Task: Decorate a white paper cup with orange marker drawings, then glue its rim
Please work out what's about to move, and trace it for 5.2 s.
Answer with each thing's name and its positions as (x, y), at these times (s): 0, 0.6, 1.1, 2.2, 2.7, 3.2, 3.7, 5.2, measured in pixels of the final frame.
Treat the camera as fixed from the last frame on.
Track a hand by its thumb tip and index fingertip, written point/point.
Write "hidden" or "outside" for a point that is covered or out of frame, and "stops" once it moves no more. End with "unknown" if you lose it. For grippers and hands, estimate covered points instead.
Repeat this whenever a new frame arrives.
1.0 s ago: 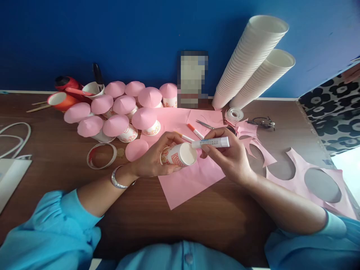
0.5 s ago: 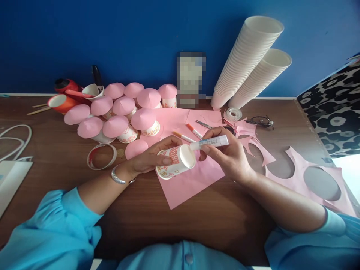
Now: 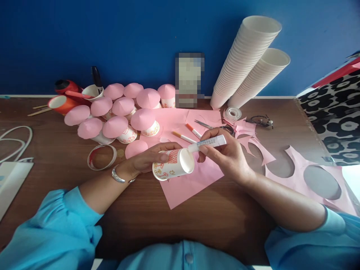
white paper cup with orange drawings: (173, 164) (173, 157) (173, 162) (174, 150) (175, 151) (175, 147) stops
white glue pen: (208, 143) (211, 152) (207, 154) (208, 152) (210, 138) (210, 150) (212, 133) (218, 142)
left hand: (172, 158)/(183, 157) (173, 143)/(183, 149) (175, 150)/(181, 152) (176, 160)/(179, 140) (177, 163)/(181, 141) (180, 160)/(178, 139) (176, 161)/(178, 137) (184, 163)/(179, 136)
right hand: (199, 145)/(203, 143) (199, 158)/(207, 151) (198, 158)/(201, 153) (198, 158)/(203, 151) (200, 140)/(205, 138) (199, 154)/(205, 149) (204, 134)/(207, 134) (209, 147)/(211, 143)

